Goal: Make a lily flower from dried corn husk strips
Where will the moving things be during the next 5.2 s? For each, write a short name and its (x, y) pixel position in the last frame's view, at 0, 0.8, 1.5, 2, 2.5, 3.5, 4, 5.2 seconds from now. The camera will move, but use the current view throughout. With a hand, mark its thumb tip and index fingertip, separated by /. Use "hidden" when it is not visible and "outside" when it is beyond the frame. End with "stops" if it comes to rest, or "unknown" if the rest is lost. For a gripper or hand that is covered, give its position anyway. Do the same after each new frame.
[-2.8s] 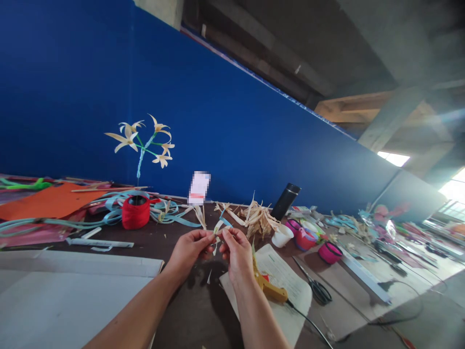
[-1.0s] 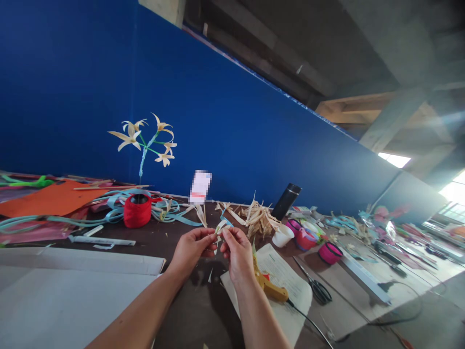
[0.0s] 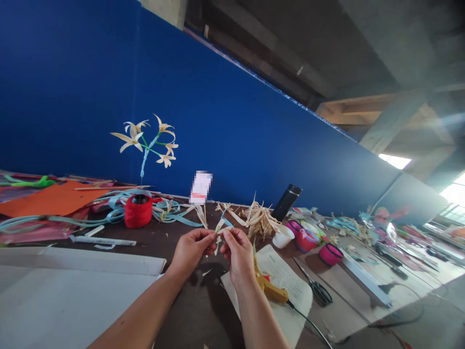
small corn husk flower: (219, 232) (216, 232) (217, 231) (217, 230) (216, 229) (221, 238) (225, 246) (218, 233)
yellow hot glue gun: (266, 286) (266, 286) (270, 268) (252, 270) (268, 259) (258, 255) (281, 260) (243, 264)
wide pale green husk piece: hidden hidden hidden (231, 262) (247, 257) (230, 254) (239, 277) hidden
left hand: (218, 234)/(216, 235) (215, 234)/(212, 236) (216, 235)/(213, 237) (216, 234)/(214, 236) (215, 233)/(213, 235) (220, 241)/(220, 244) (223, 248)/(223, 249) (218, 236)/(217, 235)
right hand: (227, 231)/(225, 232) (282, 284)/(272, 266) (271, 279)/(267, 272) (245, 282)/(244, 274) (253, 271)/(255, 286) (243, 263)/(243, 259) (265, 265)/(263, 262) (235, 275)/(232, 269)

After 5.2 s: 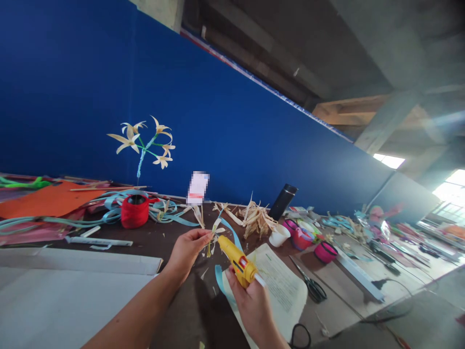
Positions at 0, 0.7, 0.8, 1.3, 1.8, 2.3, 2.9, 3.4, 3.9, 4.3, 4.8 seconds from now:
yellow hot glue gun: (238, 261) (238, 261) (237, 261) (237, 261) (235, 260) (237, 261) (237, 260) (237, 260) (240, 260) (260, 264) (271, 281)
right hand: (230, 272)/(228, 268) (231, 273)/(229, 267) (232, 273)/(230, 267) (231, 273)/(229, 266) (230, 272)/(229, 265) (232, 272)/(230, 266) (232, 270)/(230, 265) (231, 271)/(230, 263) (233, 273)/(232, 264) (262, 275)/(262, 265) unknown

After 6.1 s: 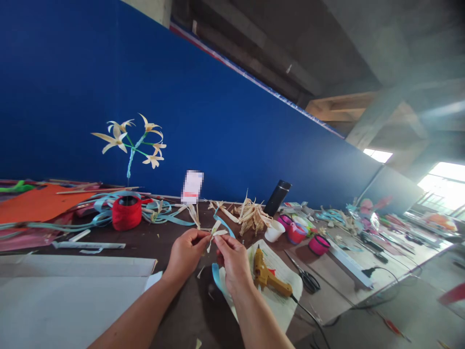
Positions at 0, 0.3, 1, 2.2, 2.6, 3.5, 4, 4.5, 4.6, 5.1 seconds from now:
right hand: (217, 236)/(214, 237) (215, 235)/(212, 238) (214, 238)/(212, 237) (212, 238)/(211, 233) (216, 239)/(215, 237) (205, 245)/(203, 246) (212, 239)/(211, 235) (211, 239)/(206, 232) (211, 239)/(207, 232) (214, 236)/(213, 233)

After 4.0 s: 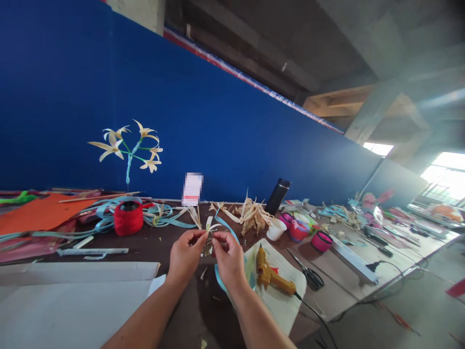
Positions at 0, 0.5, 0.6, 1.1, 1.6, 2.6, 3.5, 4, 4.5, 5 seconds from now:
small corn husk flower: (209, 229) (208, 230) (208, 230) (213, 230) (217, 231) (216, 238) (214, 233) (214, 235) (212, 234) (209, 233)
left hand: (207, 234)/(206, 234) (204, 238)/(208, 238) (205, 240)/(209, 236) (209, 239)/(213, 235) (212, 239)/(216, 235) (217, 242)/(218, 245) (214, 237)/(212, 235) (213, 238)/(214, 239) (212, 240)/(213, 243) (208, 239)/(208, 240)
right hand: (213, 239)/(212, 236) (212, 240)/(207, 233) (212, 240)/(207, 233) (215, 237)/(214, 234) (215, 238)/(215, 237) (216, 246)/(216, 233) (215, 245)/(216, 245) (214, 246)/(215, 244) (214, 248)/(214, 248) (211, 246)/(211, 247)

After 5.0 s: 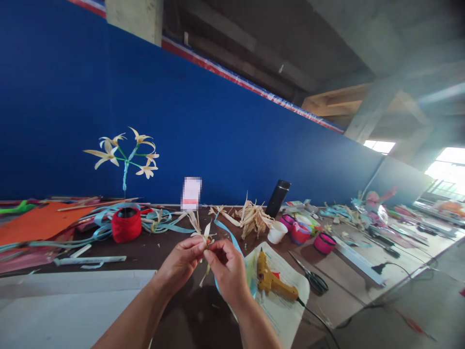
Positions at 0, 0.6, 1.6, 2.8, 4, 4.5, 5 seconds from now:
small corn husk flower: (206, 238) (206, 239) (210, 245) (206, 247) (182, 231) (187, 235) (195, 235)
left hand: (205, 245)/(206, 247) (204, 242)/(205, 247) (208, 251)/(207, 257) (206, 251)/(208, 260) (182, 233)/(182, 232) (186, 236)/(188, 236) (194, 237)/(197, 238)
right hand: (208, 252)/(208, 254) (218, 246)/(217, 244) (214, 242)/(212, 249) (212, 246)/(208, 252) (231, 253)/(229, 251) (233, 265)/(232, 260) (215, 241)/(215, 244)

